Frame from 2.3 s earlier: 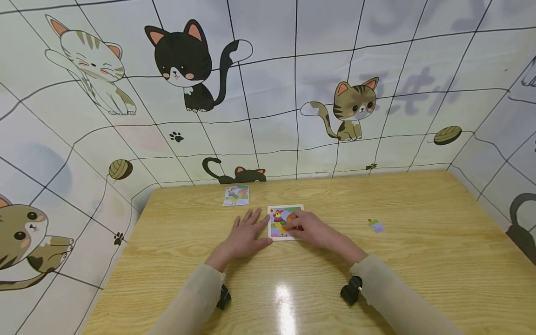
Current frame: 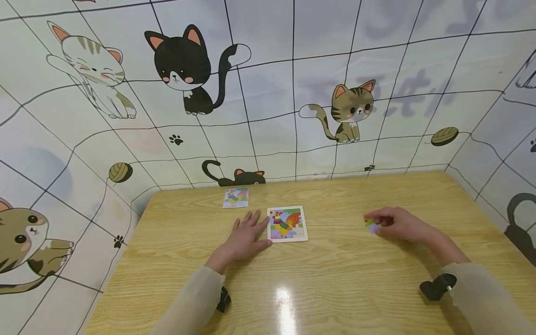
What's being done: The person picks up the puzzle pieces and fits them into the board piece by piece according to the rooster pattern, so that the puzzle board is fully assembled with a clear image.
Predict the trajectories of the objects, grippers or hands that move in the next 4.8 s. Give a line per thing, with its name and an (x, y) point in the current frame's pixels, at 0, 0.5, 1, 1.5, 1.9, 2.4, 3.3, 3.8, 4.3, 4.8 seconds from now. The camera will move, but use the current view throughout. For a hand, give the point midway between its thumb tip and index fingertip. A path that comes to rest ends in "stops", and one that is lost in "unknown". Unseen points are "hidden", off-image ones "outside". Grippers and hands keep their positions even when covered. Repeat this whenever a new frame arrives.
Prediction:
purple and green puzzle piece: (374, 226) (373, 227) (373, 229) (358, 232) (335, 224) (305, 228) (301, 230) (300, 231) stops
right hand: (374, 224) (373, 226) (374, 227) (361, 229) (339, 221) (311, 224) (301, 228) stops

